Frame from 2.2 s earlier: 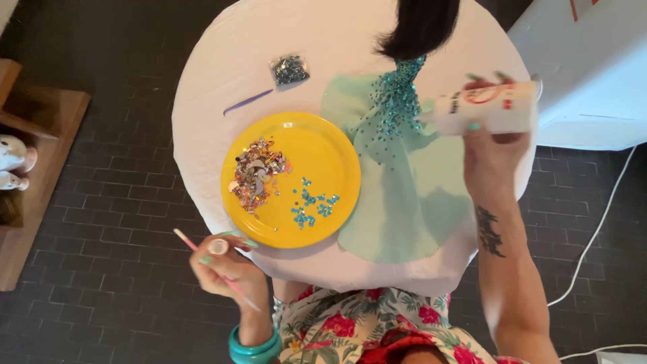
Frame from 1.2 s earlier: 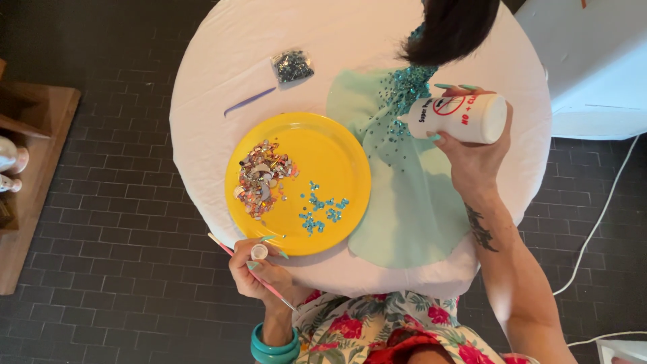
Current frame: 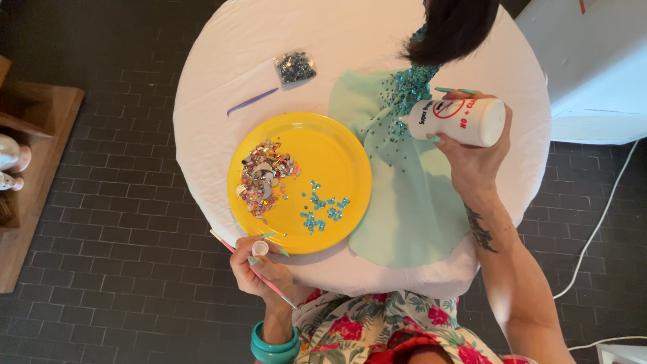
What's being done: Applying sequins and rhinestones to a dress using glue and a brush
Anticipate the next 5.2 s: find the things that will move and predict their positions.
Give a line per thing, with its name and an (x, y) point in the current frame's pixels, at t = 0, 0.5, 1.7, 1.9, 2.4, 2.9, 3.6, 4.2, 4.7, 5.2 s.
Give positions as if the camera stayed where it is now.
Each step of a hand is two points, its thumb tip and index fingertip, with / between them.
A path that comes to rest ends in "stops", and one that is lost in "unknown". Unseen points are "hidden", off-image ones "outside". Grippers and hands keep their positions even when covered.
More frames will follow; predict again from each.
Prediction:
white glue bottle: (455, 120) (454, 120) (542, 137) (521, 184) (476, 190) (483, 201) (467, 119) (458, 120) stops
thin pink brush: (254, 269) (254, 269) (295, 276) (319, 251) (402, 257) (384, 253) (201, 237) stops
small white glue cap: (260, 248) (259, 248) (303, 251) (326, 220) (417, 235) (396, 223) (198, 216) stops
left hand: (253, 262)/(260, 247) (254, 259)/(260, 247) (311, 252)/(303, 240) (340, 224)/(328, 207) (430, 244)/(428, 204) (409, 232)/(389, 174) (202, 215)/(176, 201) (200, 213)/(177, 200) (198, 213)/(176, 201) (199, 211)/(184, 201)
right hand: (432, 134)/(475, 98) (431, 134)/(474, 99) (587, 153)/(549, 117) (564, 198)/(525, 154) (512, 202)/(480, 164) (496, 212)/(500, 175) (448, 126)/(499, 100) (438, 129)/(488, 101) stops

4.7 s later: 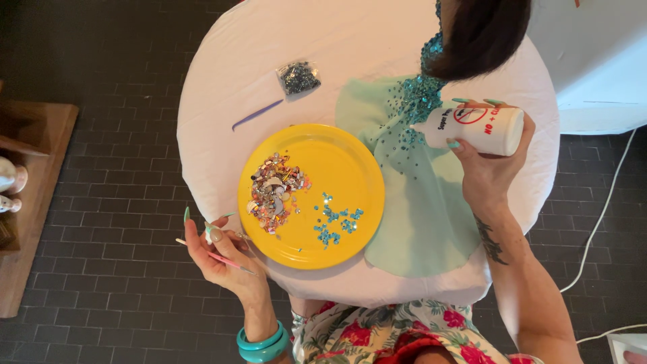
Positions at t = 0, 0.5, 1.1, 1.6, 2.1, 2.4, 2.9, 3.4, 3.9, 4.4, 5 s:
white glue bottle: (471, 128) (473, 128) (626, 132) outside outside outside outside (640, 173) (472, 172) (432, 170) (426, 168)
thin pink brush: (214, 256) (213, 256) (204, 233) (182, 210) (187, 208) (196, 206) (192, 242) (176, 259) (215, 267) (229, 269) (232, 262)
small white glue cap: (211, 235) (211, 234) (205, 206) (190, 191) (195, 191) (208, 189) stops
left hand: (212, 234)/(187, 222) (213, 232)/(196, 223) (209, 205)/(203, 199) (198, 184)/(183, 181) (203, 187)/(189, 180) (213, 186)/(201, 174) (181, 211)/(182, 198) (154, 258)/(165, 205) (199, 243)/(199, 219) (215, 236)/(211, 213) (223, 236)/(218, 211)
right hand: (452, 138)/(502, 109) (456, 137)/(503, 109) outside/(632, 108) outside outside outside outside outside/(645, 151) (492, 172)/(475, 155) (428, 170)/(451, 155) (405, 184)/(445, 146)

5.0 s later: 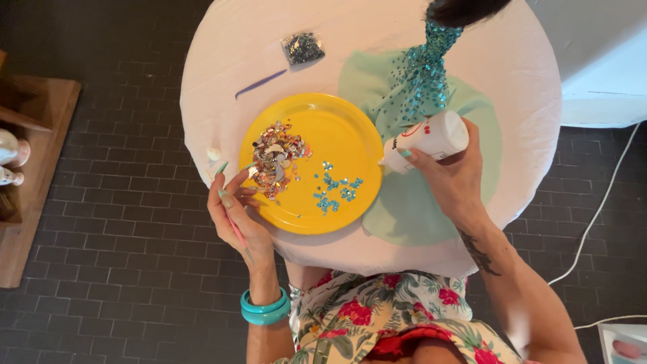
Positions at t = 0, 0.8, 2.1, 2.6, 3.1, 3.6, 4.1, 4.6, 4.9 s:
white glue bottle: (426, 141) (443, 138) (485, 123) (488, 91) (474, 98) (472, 98) (504, 100) (486, 101) (483, 102)
right hand: (404, 155)/(444, 119) (466, 128)/(436, 113) (513, 124)/(482, 106) (473, 97)/(522, 69) (454, 104)/(505, 78) (451, 105)/(503, 79) (493, 104)/(538, 81) (456, 110)/(514, 78) (449, 114)/(506, 78)

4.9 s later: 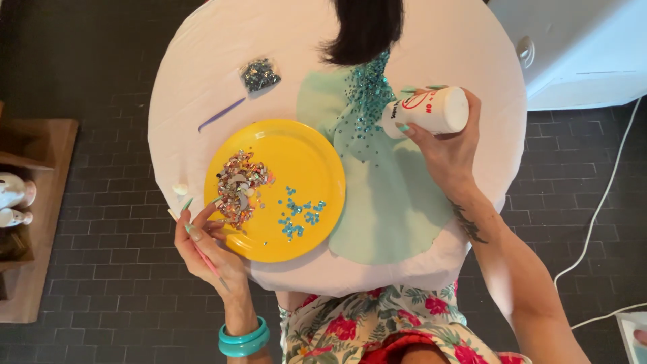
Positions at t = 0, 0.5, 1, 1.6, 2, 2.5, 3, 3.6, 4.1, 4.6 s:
white glue bottle: (425, 112) (430, 115) (416, 123) (418, 128) (409, 131) (419, 128) (414, 128) (403, 142) (423, 127) (413, 129)
right hand: (393, 128)/(445, 86) (405, 129)/(458, 89) (388, 137)/(439, 97) (390, 140)/(444, 101) (381, 148)/(432, 107) (393, 138)/(441, 104) (387, 139)/(437, 105) (372, 156)/(419, 118) (398, 137)/(448, 105) (381, 145)/(435, 106)

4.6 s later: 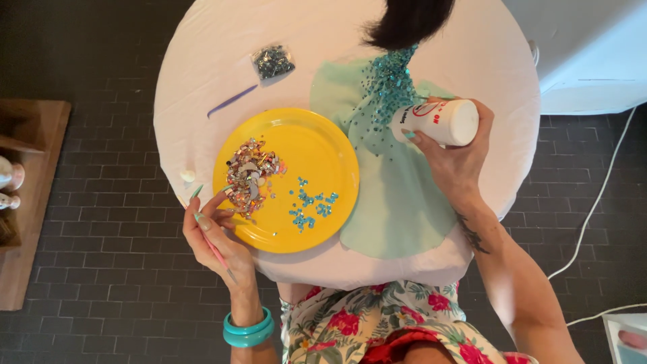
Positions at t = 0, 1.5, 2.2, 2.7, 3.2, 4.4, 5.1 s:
white glue bottle: (435, 122) (438, 127) (439, 130) (426, 134) (451, 126) (465, 119) (452, 120)
right hand: (401, 138)/(458, 100) (411, 134)/(463, 105) (403, 140)/(459, 109) (392, 149)/(446, 114) (424, 133)/(476, 104) (445, 120)/(494, 98) (426, 124)/(477, 98)

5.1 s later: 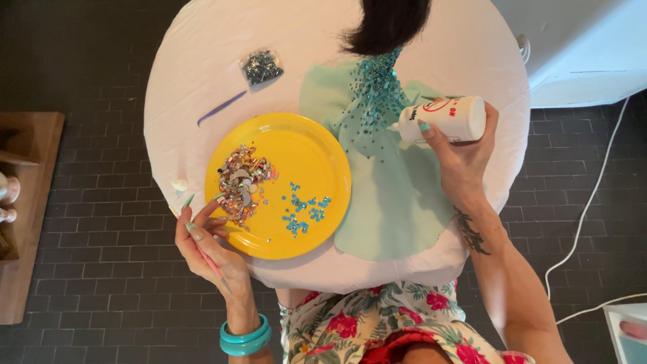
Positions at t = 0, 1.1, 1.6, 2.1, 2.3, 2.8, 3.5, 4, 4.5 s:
white glue bottle: (441, 119) (452, 121) (444, 128) (422, 143) (414, 139) (421, 139) (406, 144) (397, 152) (417, 145)
right hand: (415, 124)/(464, 97) (435, 126)/(476, 104) (418, 134)/(466, 105) (391, 161)/(443, 121) (391, 154)/(436, 118) (392, 154)/(445, 115) (378, 159)/(429, 120) (360, 168)/(410, 124) (390, 160)/(439, 123)

